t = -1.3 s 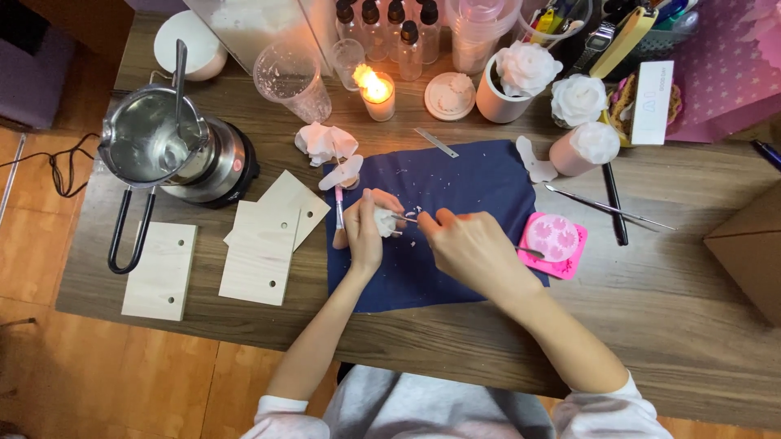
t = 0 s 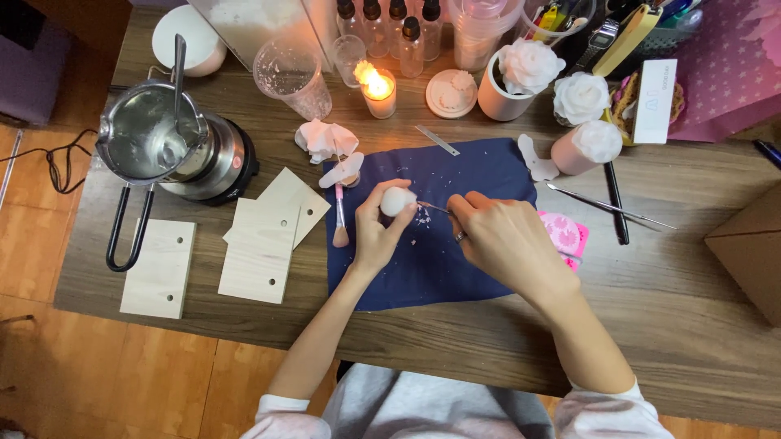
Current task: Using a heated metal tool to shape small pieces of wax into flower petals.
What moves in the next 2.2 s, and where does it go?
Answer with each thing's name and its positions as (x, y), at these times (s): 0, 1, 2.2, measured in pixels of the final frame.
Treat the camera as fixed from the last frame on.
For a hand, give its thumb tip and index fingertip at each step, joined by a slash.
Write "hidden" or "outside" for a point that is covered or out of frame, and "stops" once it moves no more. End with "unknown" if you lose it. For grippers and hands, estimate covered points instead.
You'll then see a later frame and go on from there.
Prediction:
small white wax flower bud: (397, 201) (386, 200) (376, 205)
thin metal sculpting tool: (498, 230) (455, 203) (452, 209)
left hand: (417, 204)/(409, 182) (410, 201)/(396, 174) (398, 195)/(388, 197)
right hand: (463, 221)/(468, 224) (411, 202)/(419, 211) (411, 200)/(415, 209)

